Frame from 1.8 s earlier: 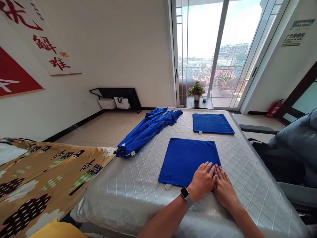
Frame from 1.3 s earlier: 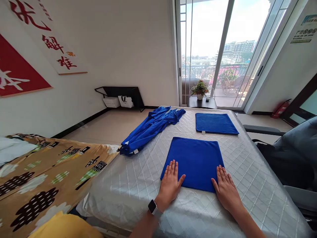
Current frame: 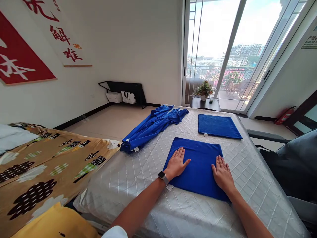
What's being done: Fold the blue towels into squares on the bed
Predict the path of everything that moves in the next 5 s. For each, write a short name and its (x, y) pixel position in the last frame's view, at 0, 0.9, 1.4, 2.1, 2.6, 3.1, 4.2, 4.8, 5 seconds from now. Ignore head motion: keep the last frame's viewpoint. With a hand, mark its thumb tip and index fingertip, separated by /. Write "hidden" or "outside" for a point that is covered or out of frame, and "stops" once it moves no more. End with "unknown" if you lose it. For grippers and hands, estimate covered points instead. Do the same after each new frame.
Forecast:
left hand: (190, 160)/(185, 150) (191, 150)/(187, 143) (200, 147)/(197, 142) (206, 152)/(204, 145) (180, 144)/(175, 138) (180, 143)/(174, 136) (178, 158)/(172, 148) (223, 177)/(219, 163) (208, 175)/(204, 161)
right hand: (213, 165)/(217, 157) (211, 149)/(215, 144) (212, 149)/(215, 143) (211, 150)/(214, 143) (211, 150)/(215, 143) (211, 157)/(215, 150) (213, 158)/(216, 151) (215, 178)/(214, 165) (212, 176)/(216, 165)

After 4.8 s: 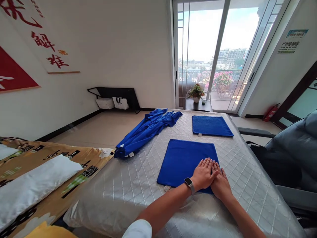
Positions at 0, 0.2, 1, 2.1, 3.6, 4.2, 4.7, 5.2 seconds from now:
left hand: (218, 174)/(214, 161) (203, 174)/(200, 160) (212, 185)/(212, 170) (188, 163)/(184, 155) (214, 154)/(210, 146) (180, 147)/(175, 140) (177, 145)/(173, 140) (191, 148)/(190, 143)
right hand: (211, 176)/(209, 164) (208, 174)/(211, 164) (211, 188)/(213, 176) (207, 160)/(211, 152) (208, 152)/(208, 144) (206, 150)/(209, 144) stops

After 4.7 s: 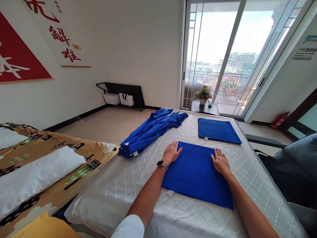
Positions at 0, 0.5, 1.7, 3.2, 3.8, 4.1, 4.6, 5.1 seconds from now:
left hand: (182, 148)/(178, 142) (197, 153)/(197, 147) (216, 158)/(213, 152) (218, 168)/(216, 158) (176, 166)/(171, 155) (194, 169)/(191, 157) (202, 186)/(202, 170) (165, 191)/(168, 184)
right hand: (212, 155)/(215, 149) (212, 155)/(215, 149) (213, 156)/(214, 149) (214, 166)/(216, 158) (214, 166)/(217, 158) (213, 179)/(217, 168) (213, 180)/(217, 169) (221, 197)/(217, 194)

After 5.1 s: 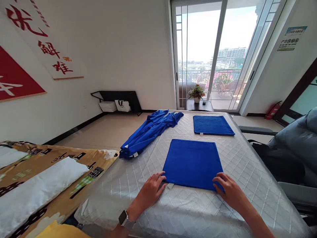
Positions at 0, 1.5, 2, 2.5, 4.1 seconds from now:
blue towel: (193, 163) (215, 165) (221, 155) (217, 104) (212, 124)
left hand: (165, 184)/(168, 177) (164, 151)/(171, 144) (191, 119)/(191, 122) (197, 106)/(198, 106) (139, 151)/(140, 149)

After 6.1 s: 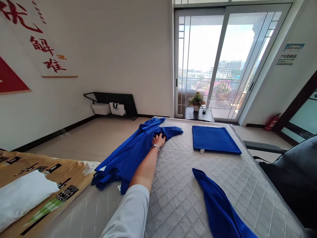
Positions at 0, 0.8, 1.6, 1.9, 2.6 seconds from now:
blue towel: hidden (223, 227) (224, 235) outside outside
left hand: (166, 136)/(163, 135) outside/(213, 212) outside outside outside

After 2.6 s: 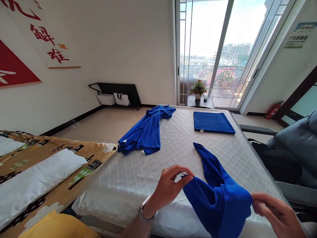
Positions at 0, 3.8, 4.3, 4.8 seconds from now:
blue towel: (220, 197) (203, 166) stops
left hand: (193, 178)/(193, 176) (152, 144)/(153, 139) (146, 140)/(151, 136) (159, 166)/(158, 156)
right hand: (255, 198)/(251, 195) (245, 170)/(241, 166) (236, 156)/(233, 151) (249, 148)/(249, 149)

